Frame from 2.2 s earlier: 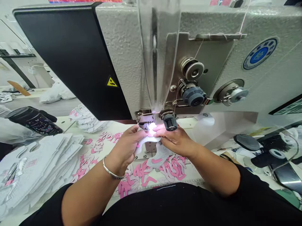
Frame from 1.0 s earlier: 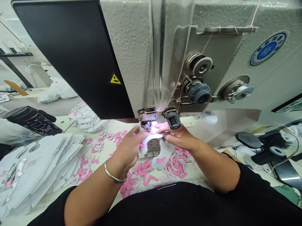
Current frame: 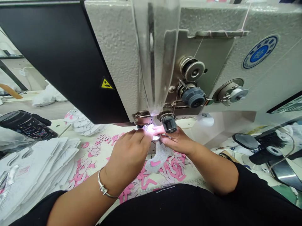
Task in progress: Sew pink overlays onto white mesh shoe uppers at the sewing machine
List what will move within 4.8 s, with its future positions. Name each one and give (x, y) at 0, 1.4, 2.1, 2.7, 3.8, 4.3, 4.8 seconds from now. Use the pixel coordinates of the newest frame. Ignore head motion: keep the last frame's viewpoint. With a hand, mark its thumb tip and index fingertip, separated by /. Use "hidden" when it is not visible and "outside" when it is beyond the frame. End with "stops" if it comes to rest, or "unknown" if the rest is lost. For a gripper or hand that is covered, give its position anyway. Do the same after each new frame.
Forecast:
white mesh shoe upper: (157, 149) (154, 151) (156, 151) (153, 151) (149, 150) (148, 149) (148, 145)
left hand: (142, 142)/(149, 141) (144, 139)/(148, 139) (148, 146)/(151, 136) (143, 143)/(148, 136) (140, 136)/(142, 133) (138, 138)/(140, 131) (142, 139)/(140, 144)
right hand: (162, 137)/(153, 136) (159, 140)/(155, 137) (161, 138)/(151, 136) (162, 142)/(149, 137) (155, 144)/(152, 141) (156, 142)/(151, 138) (162, 141)/(155, 136)

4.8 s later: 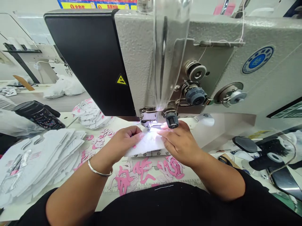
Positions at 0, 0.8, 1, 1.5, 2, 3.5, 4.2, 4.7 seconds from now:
white mesh shoe upper: (150, 141) (146, 137) (145, 137) (146, 135) (150, 137) (149, 141) (148, 144) (150, 142)
small pink overlay: hidden hidden (116, 140) (128, 128) (148, 135) (150, 136) (151, 137) (153, 132)
left hand: (145, 134)/(142, 139) (118, 141)/(116, 142) (120, 143)/(117, 143) (128, 130)/(125, 132) (148, 132)/(144, 135) (151, 132)/(145, 132) (153, 132)/(149, 135) (152, 131)/(149, 129)
right hand: (163, 138)/(157, 133) (161, 139)/(156, 135) (161, 139)/(156, 134) (159, 140)/(156, 134) (158, 144)/(155, 137) (160, 143)/(152, 139) (161, 139)/(153, 138) (162, 136)/(154, 135)

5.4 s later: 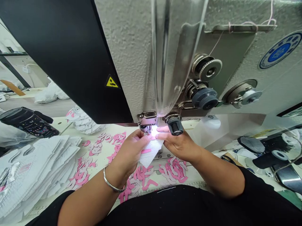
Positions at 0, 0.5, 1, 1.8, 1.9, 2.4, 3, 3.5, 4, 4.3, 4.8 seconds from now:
white mesh shoe upper: (152, 148) (153, 148) (152, 146) (148, 137) (149, 136) (151, 136) (153, 136) (151, 135) (151, 156) (146, 153) (148, 162)
left hand: (152, 136)/(149, 138) (153, 136)/(149, 140) (152, 136)/(150, 138) (140, 138)/(139, 142) (140, 135)/(138, 138) (139, 129)/(137, 133) (139, 128)/(136, 135) (138, 127)/(135, 133) (127, 199)/(138, 188) (122, 145)/(123, 143) (136, 168)/(131, 171)
right hand: (163, 139)/(156, 139) (163, 139)/(156, 139) (163, 138)/(155, 138) (161, 147)/(154, 141) (160, 150)/(153, 143) (155, 152)/(151, 138) (155, 150)/(150, 139) (157, 147)/(151, 140) (161, 145)/(157, 139) (158, 146)/(153, 135) (163, 147)/(154, 144)

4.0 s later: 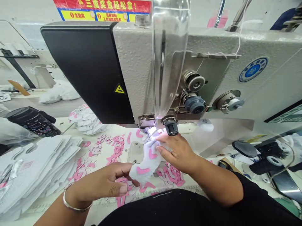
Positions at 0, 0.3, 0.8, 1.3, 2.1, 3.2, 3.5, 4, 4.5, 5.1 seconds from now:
white mesh shoe upper: (149, 157) (145, 154) (147, 162) (147, 163) (148, 161) (148, 161) (149, 162) (147, 164) (146, 164) (146, 161)
left hand: (126, 196)/(136, 188) (122, 146)/(123, 144) (134, 168)/(130, 171) (88, 163)/(86, 165) unknown
right hand: (159, 147)/(156, 141) (157, 148)/(152, 137) (161, 148)/(153, 145) (162, 147)/(151, 142) (162, 147)/(152, 143) (159, 148)/(153, 147) (160, 148)/(152, 144) (159, 149)/(153, 146) (159, 147)/(153, 144) (159, 144)/(151, 142)

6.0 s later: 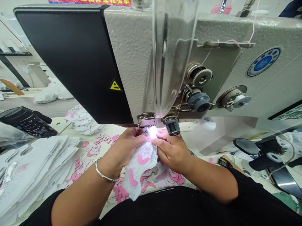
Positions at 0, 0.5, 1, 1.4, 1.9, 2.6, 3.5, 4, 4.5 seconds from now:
white mesh shoe upper: (144, 158) (144, 158) (146, 154) (144, 153) (145, 152) (151, 155) (147, 150) stops
left hand: (152, 136)/(151, 135) (152, 138)/(151, 136) (148, 136)/(143, 134) (144, 142)/(142, 145) (138, 134)/(134, 135) (146, 145)/(147, 137) (140, 140)/(144, 135) (138, 139)/(143, 134) (140, 147)/(143, 140)
right hand: (159, 145)/(151, 140) (158, 145)/(151, 139) (157, 144)/(151, 138) (154, 145)/(151, 137) (151, 150)/(151, 137) (156, 142)/(153, 137) (153, 151)/(151, 139) (153, 150)/(150, 139) (153, 148)/(151, 136)

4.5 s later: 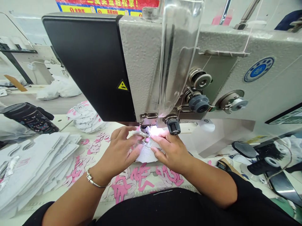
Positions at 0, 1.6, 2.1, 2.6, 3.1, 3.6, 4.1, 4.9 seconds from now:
white mesh shoe upper: (147, 148) (151, 153) (151, 153) (151, 153) (151, 153) (151, 153) (148, 158) (146, 157)
small pink overlay: hidden (139, 149) (131, 158) (128, 162) (154, 160) (150, 152) (150, 140) (150, 141)
left hand: (140, 146)/(143, 139) (143, 150)/(140, 152) (133, 160)/(133, 162) (130, 161)/(128, 163) (146, 164)/(147, 165) (147, 152)/(145, 155) (147, 142)/(145, 143) (149, 141)/(145, 147)
right hand: (154, 148)/(151, 136) (176, 149)/(177, 150) (175, 147)/(178, 149) (177, 143)/(176, 143) (166, 161)/(156, 163) (154, 149)/(156, 153) (155, 138)/(155, 143) (154, 141)/(157, 143)

